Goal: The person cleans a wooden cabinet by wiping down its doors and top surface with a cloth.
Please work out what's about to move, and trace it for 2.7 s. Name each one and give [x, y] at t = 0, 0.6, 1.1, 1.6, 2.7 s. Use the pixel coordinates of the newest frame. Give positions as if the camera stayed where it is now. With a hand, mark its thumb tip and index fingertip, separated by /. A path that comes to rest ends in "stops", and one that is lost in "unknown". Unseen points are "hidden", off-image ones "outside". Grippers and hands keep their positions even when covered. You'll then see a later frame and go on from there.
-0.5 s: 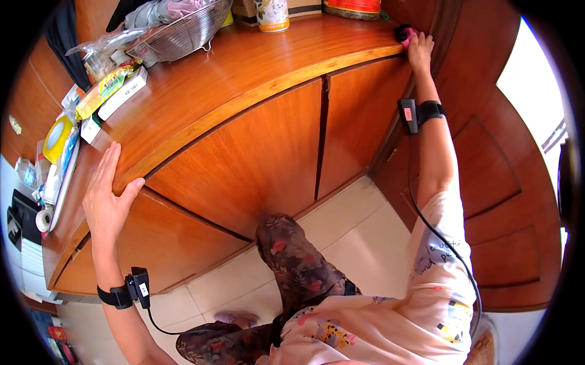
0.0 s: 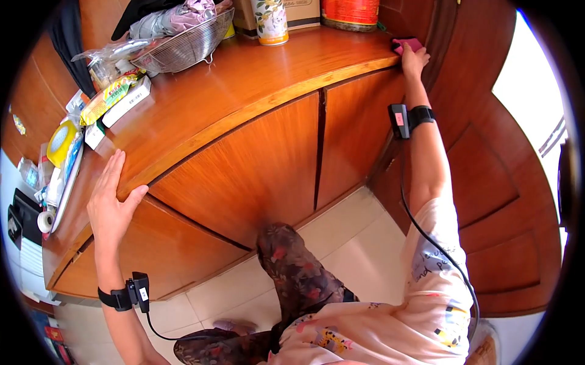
pink cloth with black trim: [407, 46] [339, 65] [184, 147] [264, 74] [99, 206]
left hand: [139, 188]/[121, 152] [140, 185]/[120, 153] [142, 184]/[119, 153] [145, 186]/[117, 159] [123, 187]/[103, 176]
right hand: [400, 40]/[422, 47] [313, 66]/[354, 52] [176, 182]/[167, 148] [262, 77]/[276, 60] [125, 154]/[122, 140]

